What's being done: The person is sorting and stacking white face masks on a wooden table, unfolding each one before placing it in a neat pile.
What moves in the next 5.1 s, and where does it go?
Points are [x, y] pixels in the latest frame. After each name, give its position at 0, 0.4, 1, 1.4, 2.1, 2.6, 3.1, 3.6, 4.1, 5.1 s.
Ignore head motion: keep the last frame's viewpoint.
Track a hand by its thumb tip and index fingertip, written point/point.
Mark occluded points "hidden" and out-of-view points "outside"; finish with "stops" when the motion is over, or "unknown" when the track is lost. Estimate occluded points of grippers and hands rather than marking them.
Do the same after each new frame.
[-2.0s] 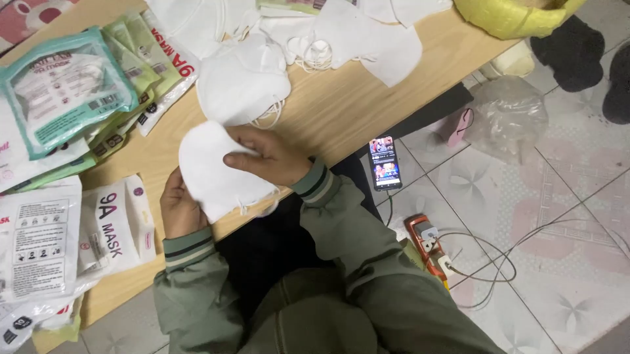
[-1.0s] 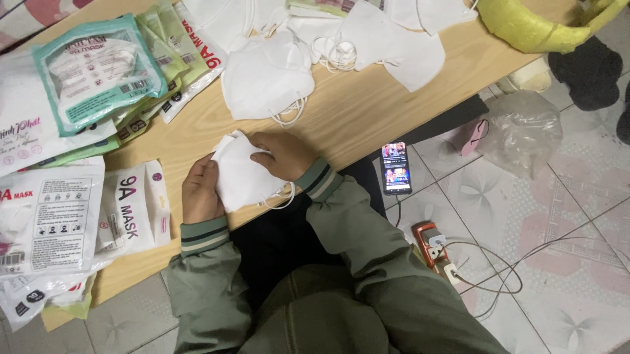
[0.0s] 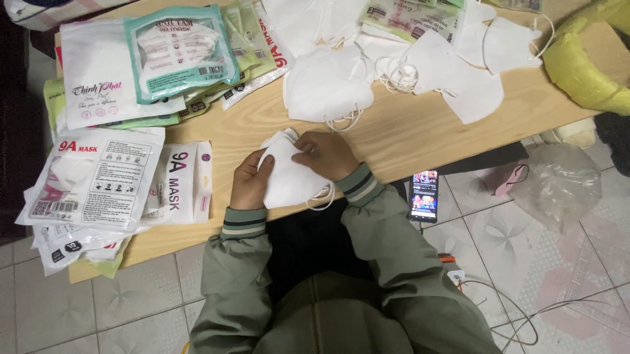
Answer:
white face mask: hidden [320, 88] [298, 107] [291, 169] hidden hidden hidden hidden hidden hidden
white face mask: hidden hidden hidden hidden hidden [314, 82] [301, 149] [300, 166] hidden hidden
white face mask: hidden hidden hidden hidden hidden hidden hidden hidden [321, 82] [287, 155]
left hand: [267, 158]/[271, 151] [266, 156]/[271, 150] [260, 157]/[263, 143] [246, 152]/[264, 144] [267, 156]/[270, 149] [266, 156]/[271, 149] [263, 156]/[269, 149] [251, 145]/[265, 147] [273, 159]/[261, 138] [234, 146]/[262, 148]
right hand: [297, 158]/[298, 147] [331, 104]/[344, 77] [330, 106]/[331, 98] [308, 158]/[309, 149] [329, 120]/[318, 98] [315, 101]/[316, 100] [293, 159]/[294, 155] [274, 197]/[274, 189] [326, 113]/[321, 99] [296, 175]/[293, 171]

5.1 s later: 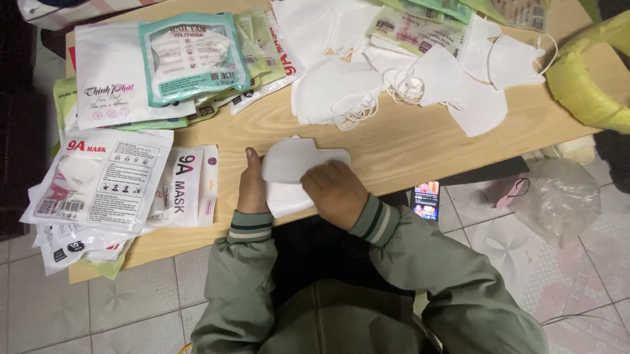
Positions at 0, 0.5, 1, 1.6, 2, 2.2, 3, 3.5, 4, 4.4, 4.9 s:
stack of white face masks: [298, 182] [299, 179] [309, 178] [301, 181] [301, 178] [309, 176] [297, 182] [300, 176] [312, 174] [311, 174] [304, 173]
white face mask: [298, 161] [299, 179] hidden hidden hidden hidden hidden hidden hidden hidden hidden
white face mask: hidden hidden [333, 91] [312, 161] [301, 178] hidden hidden hidden hidden hidden hidden
white face mask: hidden hidden hidden hidden hidden [331, 90] [299, 152] [300, 173] hidden hidden hidden
white face mask: hidden hidden hidden hidden hidden hidden hidden hidden [331, 93] [326, 93] [308, 167]
left hand: [245, 149]/[272, 152] [276, 165]/[274, 150] [277, 166]/[282, 154] [256, 152]/[277, 151] [280, 165]/[274, 145] [281, 168]/[282, 153] [264, 154]/[281, 158] [277, 167]/[277, 155] [282, 169]/[287, 160] [280, 169]/[285, 159] [245, 153]/[278, 156]
right hand: [306, 181]/[303, 177] [318, 168]/[309, 161] [336, 111]/[332, 110] [302, 179]/[302, 172] [316, 154]/[310, 144] [332, 119]/[328, 106] [311, 160]/[313, 158] [320, 156]/[316, 150] [335, 111]/[335, 112] [344, 97]/[341, 95] [295, 186]/[299, 182]

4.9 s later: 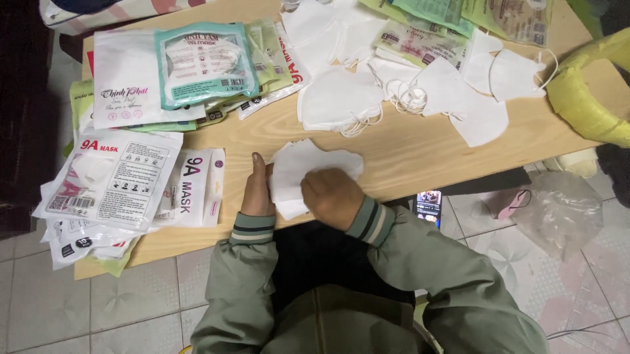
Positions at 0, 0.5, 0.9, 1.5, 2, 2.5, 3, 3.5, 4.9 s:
stack of white face masks: [308, 177] [314, 176] [313, 173] [317, 172] [329, 154] [318, 161] [315, 165] [308, 166] [311, 113]
pile of white face masks: [340, 99] [337, 95] [336, 95] [395, 131] [410, 134] [394, 132] [396, 134] [409, 129] [409, 129]
left hand: [251, 156]/[282, 160] [280, 169]/[283, 168] [278, 169]/[282, 169] [280, 165]/[285, 165] [292, 150]/[296, 149] [280, 162]/[284, 160] [282, 163]/[287, 162] [267, 170]/[263, 160] [292, 184]/[290, 159]
right hand: [300, 189]/[304, 186] [330, 142]/[320, 104] [343, 115]/[327, 93] [401, 151]/[391, 131] [390, 164]/[393, 140] [382, 153]/[407, 110] [389, 149]/[407, 120] [317, 216]/[314, 202] [327, 109]/[344, 78]

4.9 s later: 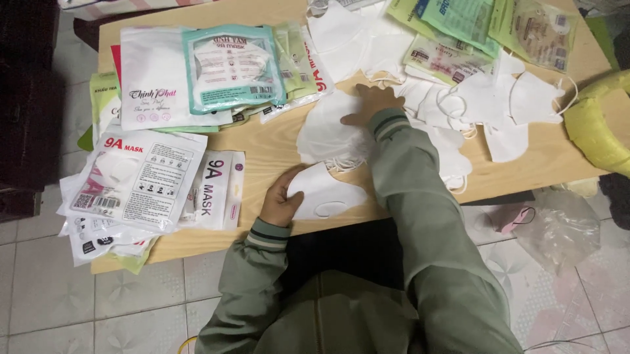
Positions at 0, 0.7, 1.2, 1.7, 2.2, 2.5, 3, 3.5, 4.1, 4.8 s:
stack of white face masks: [335, 131] [341, 130] [341, 130] [341, 130] [341, 130] [341, 130] [341, 130] [341, 130] [334, 127] [321, 134]
small stack of white face masks: [325, 194] [326, 198] [326, 200] [325, 203] [327, 201] [325, 200] [311, 200] [322, 192] stops
white face mask: hidden [337, 113] [328, 202] [325, 205] hidden hidden hidden hidden hidden hidden
white face mask: hidden hidden hidden hidden hidden [337, 122] [329, 177] [324, 190] hidden hidden
left hand: [303, 191]/[303, 167] [301, 182]/[303, 175] [295, 183]/[301, 173] [301, 184]/[305, 177] [298, 184]/[301, 177] [297, 183]/[300, 176] [289, 177]/[294, 169] [287, 174]/[297, 170] [296, 179]/[298, 171] [294, 182]/[294, 173]
right hand: [341, 118]/[359, 88] [348, 97]/[348, 88] [335, 187]/[337, 178] [326, 187]/[330, 181] [344, 137]/[343, 121] [344, 128]/[341, 125] [314, 201]/[312, 194] [301, 220]/[300, 213] [342, 168]/[333, 119] [343, 116]/[345, 104]

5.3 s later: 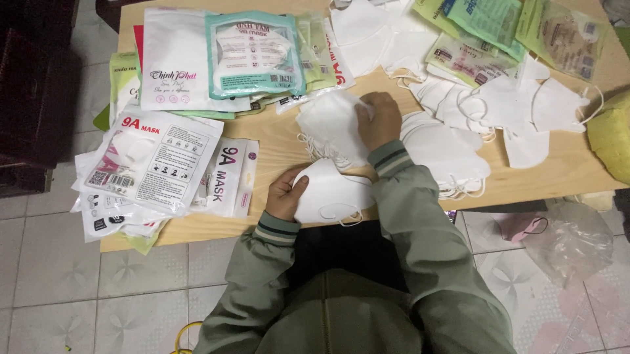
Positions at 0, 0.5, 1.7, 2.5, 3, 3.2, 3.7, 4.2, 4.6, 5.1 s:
white face mask: [333, 120] [337, 189] hidden hidden hidden hidden hidden hidden hidden hidden
white face mask: hidden hidden [333, 123] [332, 122] [340, 150] [334, 193] hidden hidden hidden hidden
white face mask: hidden hidden hidden hidden hidden hidden hidden [334, 123] [332, 117] [327, 193]
left hand: [304, 177]/[306, 169] [296, 171]/[306, 167] [305, 178]/[309, 165] [305, 177]/[305, 159] [301, 176]/[304, 160] [293, 172]/[303, 162] [311, 181]/[309, 160] [312, 181]/[316, 167] [309, 179]/[315, 170] [289, 172]/[304, 168]
right hand: [361, 105]/[362, 99] [333, 169]/[337, 157] [351, 126]/[367, 105] [351, 127]/[364, 104] [364, 142]/[366, 136] [350, 183]/[350, 174] [349, 160]/[348, 148] [350, 137]/[360, 123] [360, 120]/[363, 108] [341, 179]/[341, 170]

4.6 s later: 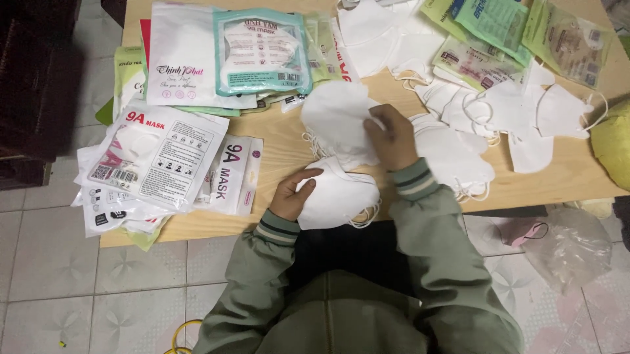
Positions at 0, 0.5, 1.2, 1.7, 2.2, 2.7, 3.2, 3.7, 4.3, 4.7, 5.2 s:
white face mask: [340, 118] [331, 194] hidden hidden hidden hidden hidden hidden hidden hidden hidden
white face mask: hidden hidden [340, 124] [339, 148] [333, 201] hidden hidden hidden hidden hidden hidden
white face mask: hidden hidden hidden hidden hidden [340, 125] [344, 149] [336, 199] hidden hidden hidden
white face mask: hidden hidden hidden hidden hidden hidden hidden hidden [343, 127] [344, 127] [359, 122]
left hand: [314, 180]/[320, 170] [293, 172]/[309, 168] [316, 182]/[319, 170] [303, 178]/[313, 175] [312, 180]/[315, 171] [314, 181]/[320, 171] [306, 176]/[317, 175] [314, 186]/[316, 170] stops
right hand: [367, 122]/[371, 110] [346, 180]/[346, 172] [350, 138]/[369, 123] [365, 154]/[363, 145] [349, 196]/[346, 182] [354, 139]/[372, 120] [361, 158]/[357, 135] [347, 190]/[344, 170] [374, 123]/[385, 103] [372, 124]/[384, 104] [382, 119]/[381, 91]

